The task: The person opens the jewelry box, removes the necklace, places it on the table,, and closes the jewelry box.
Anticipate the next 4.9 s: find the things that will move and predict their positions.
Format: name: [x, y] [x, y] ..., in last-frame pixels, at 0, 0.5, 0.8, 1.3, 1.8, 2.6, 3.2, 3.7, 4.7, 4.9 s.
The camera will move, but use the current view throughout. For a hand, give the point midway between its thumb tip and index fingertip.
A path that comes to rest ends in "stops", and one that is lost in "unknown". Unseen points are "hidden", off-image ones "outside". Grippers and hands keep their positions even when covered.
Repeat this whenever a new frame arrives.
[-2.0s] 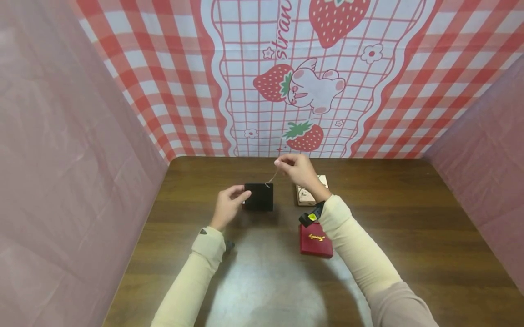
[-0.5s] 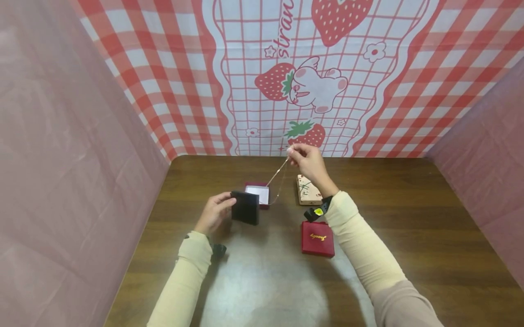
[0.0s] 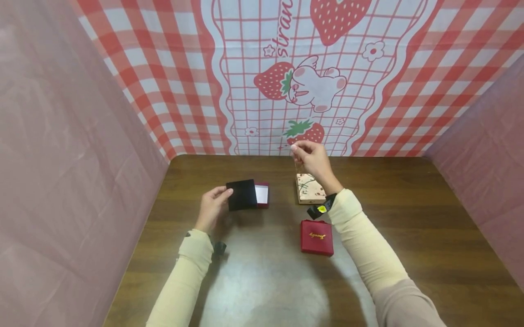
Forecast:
thin chain necklace with pendant: [294, 165] [287, 168] [292, 165] [286, 168] [283, 174] [272, 188] [273, 191] [277, 197] stops
right hand: [296, 148] [292, 151] [296, 150] [293, 150] [293, 155] [284, 179] [282, 204] [280, 214] [282, 226] [283, 229]

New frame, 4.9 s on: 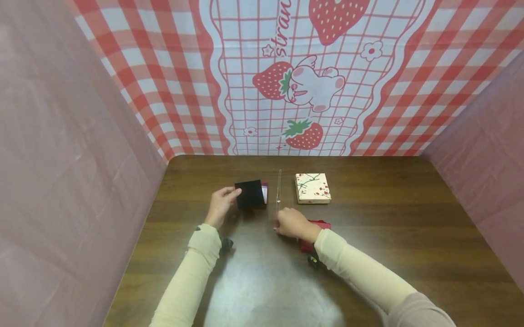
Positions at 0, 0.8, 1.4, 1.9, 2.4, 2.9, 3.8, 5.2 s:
right hand: [282, 229] [278, 231] [273, 215] [272, 205] [270, 198] [270, 191] [264, 195] [267, 189]

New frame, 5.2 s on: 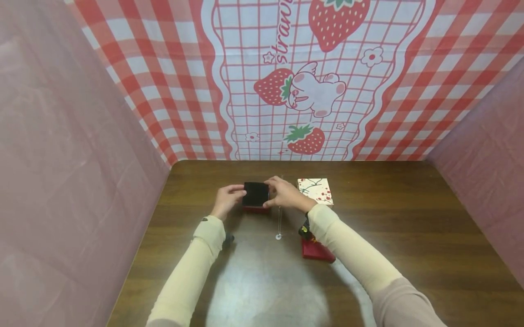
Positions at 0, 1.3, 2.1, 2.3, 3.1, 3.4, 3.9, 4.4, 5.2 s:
left hand: [250, 189] [252, 192] [253, 191] [255, 193] [257, 199] [257, 199] [257, 199] [254, 194] [254, 194]

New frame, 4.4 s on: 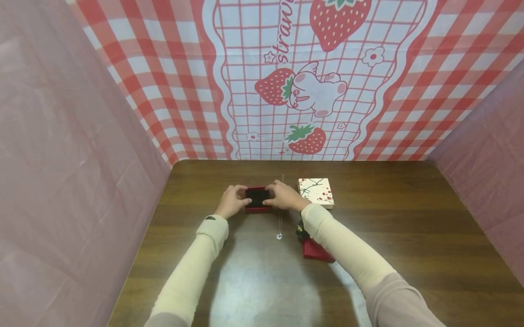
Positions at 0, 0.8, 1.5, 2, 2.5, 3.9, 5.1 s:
red jewelry box lid with gold lettering: [315, 249] [315, 249] [315, 249] [315, 249] [315, 249] [313, 244] [303, 216]
right hand: [269, 196] [278, 194] [293, 204] [302, 220] [310, 234] [314, 241] [305, 215]

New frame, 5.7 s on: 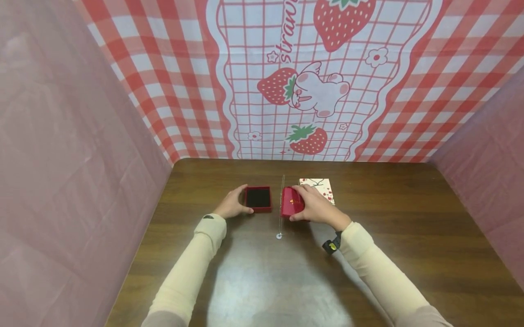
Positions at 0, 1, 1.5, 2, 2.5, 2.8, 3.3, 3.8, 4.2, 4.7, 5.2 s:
red jewelry box lid with gold lettering: [294, 202] [277, 189] [268, 187] [263, 188] [258, 192] stops
right hand: [295, 202] [278, 189] [270, 187] [265, 188] [261, 191] [260, 192] [259, 194] [258, 195] [258, 194] [264, 192] [268, 194]

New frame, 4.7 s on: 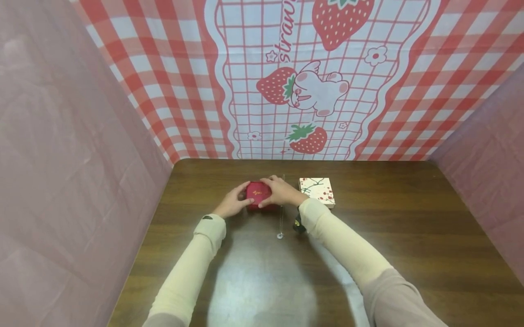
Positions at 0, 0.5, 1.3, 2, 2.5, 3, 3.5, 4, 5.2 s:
left hand: [257, 190] [257, 190] [257, 193] [257, 193] [257, 193] [258, 189] [260, 181] [271, 180] [301, 191]
right hand: [264, 192] [268, 194] [268, 195] [269, 195] [268, 195] [272, 191] [285, 183] [301, 183] [319, 189]

